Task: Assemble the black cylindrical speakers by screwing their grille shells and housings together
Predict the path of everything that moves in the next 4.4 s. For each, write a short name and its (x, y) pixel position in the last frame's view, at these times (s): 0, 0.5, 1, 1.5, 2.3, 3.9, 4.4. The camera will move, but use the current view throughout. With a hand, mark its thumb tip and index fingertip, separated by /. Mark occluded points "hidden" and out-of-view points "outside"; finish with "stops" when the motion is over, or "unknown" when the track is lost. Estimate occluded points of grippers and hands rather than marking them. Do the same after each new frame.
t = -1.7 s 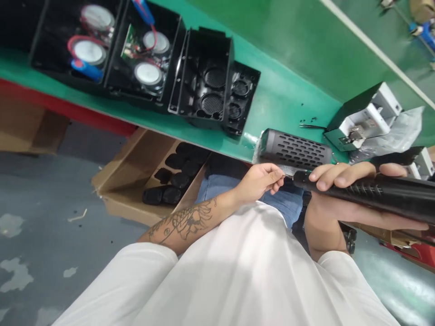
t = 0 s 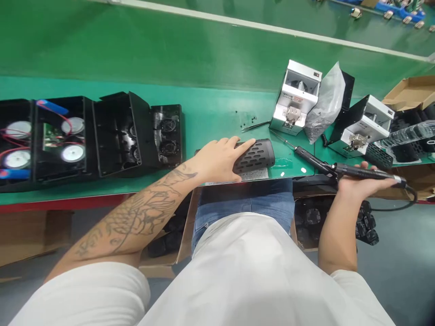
black cylindrical speaker: (241, 158) (239, 157) (239, 159) (266, 192) (293, 197) (293, 206) (293, 204)
black electric screwdriver: (340, 162) (329, 148) (318, 153) stops
left hand: (239, 177)/(253, 140) (239, 176)/(248, 139) (225, 183)/(227, 146) (247, 214)/(260, 185) (271, 178)/(284, 181) (267, 166)/(286, 175) (268, 165)/(287, 175)

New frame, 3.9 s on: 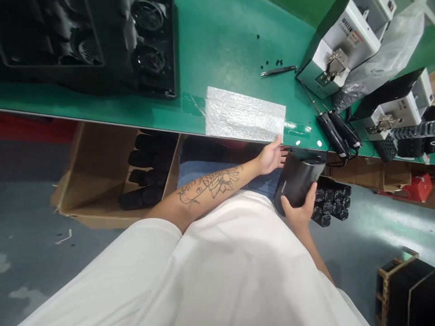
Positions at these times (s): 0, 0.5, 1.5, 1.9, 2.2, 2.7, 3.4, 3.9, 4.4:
black cylindrical speaker: (299, 182) (297, 180) (360, 204) (362, 193) (292, 184) (299, 187) (297, 194) (285, 198) (306, 181)
left hand: (283, 133)/(299, 149) (284, 132)/(299, 149) (287, 137)/(295, 148) (285, 132)/(297, 146) (285, 132)/(297, 148) (300, 186)/(306, 157) (311, 174)/(310, 168) (295, 184)/(290, 190) (291, 138)/(295, 151)
right hand: (284, 197)/(314, 184) (281, 192)/(307, 179) (304, 193)/(350, 192) (309, 199)/(363, 201) (280, 193)/(303, 182) (288, 200)/(313, 182) (305, 202)/(320, 184) (284, 213)/(304, 196) (288, 197)/(316, 189)

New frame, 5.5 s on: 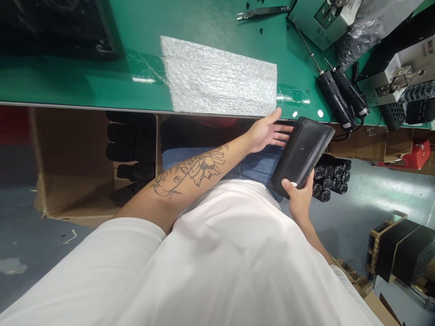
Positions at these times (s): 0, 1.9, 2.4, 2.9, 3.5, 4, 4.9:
black cylindrical speaker: (302, 157) hidden (329, 168) (329, 163) (329, 155) (307, 158) (294, 161)
left hand: (283, 103)/(294, 121) (283, 101)/(294, 117) (283, 99)/(293, 116) (283, 102)/(293, 119) (285, 103)/(294, 120) (286, 103)/(295, 119) (293, 153)/(299, 126)

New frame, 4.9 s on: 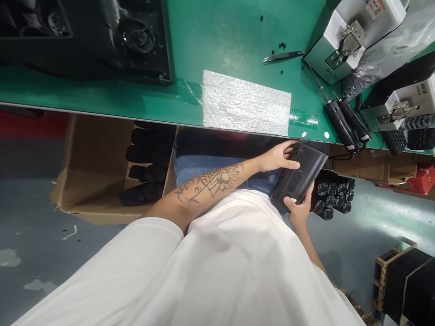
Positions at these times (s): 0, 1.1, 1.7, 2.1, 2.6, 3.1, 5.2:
black cylindrical speaker: (299, 177) (287, 183) (283, 185) (286, 185) (297, 181) (325, 154) (295, 143)
curved black slotted grille shell: hidden hidden hidden (274, 179) (268, 178) (241, 128) (215, 28)
left hand: (300, 169)/(306, 144) (288, 162)/(287, 152) (288, 165)/(273, 162) (290, 166)/(279, 162) (272, 161)/(276, 161) (241, 108)/(237, 90) (298, 91)/(287, 91)
right hand: (285, 195)/(310, 179) (277, 202)/(297, 183) (284, 201)/(288, 182) (288, 205)/(290, 183) (300, 207)/(293, 183) (338, 176)/(299, 164) (322, 145)/(293, 145)

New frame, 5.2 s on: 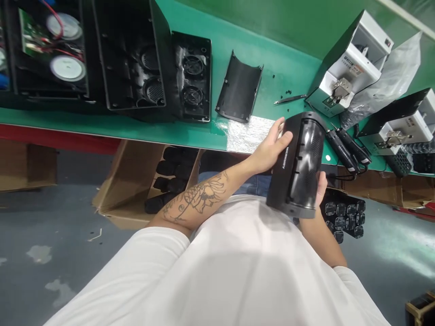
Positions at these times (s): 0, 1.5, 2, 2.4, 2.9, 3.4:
black cylindrical speaker: (297, 165) (280, 141) (291, 174) (285, 169) (277, 139) (281, 136)
left hand: (297, 130)/(290, 126) (249, 133)/(247, 117) (245, 156)/(259, 145) (251, 162)/(256, 141) (249, 161)/(243, 124) (257, 165)/(245, 114)
right hand: (319, 169)/(295, 167) (298, 160)/(290, 165) unknown

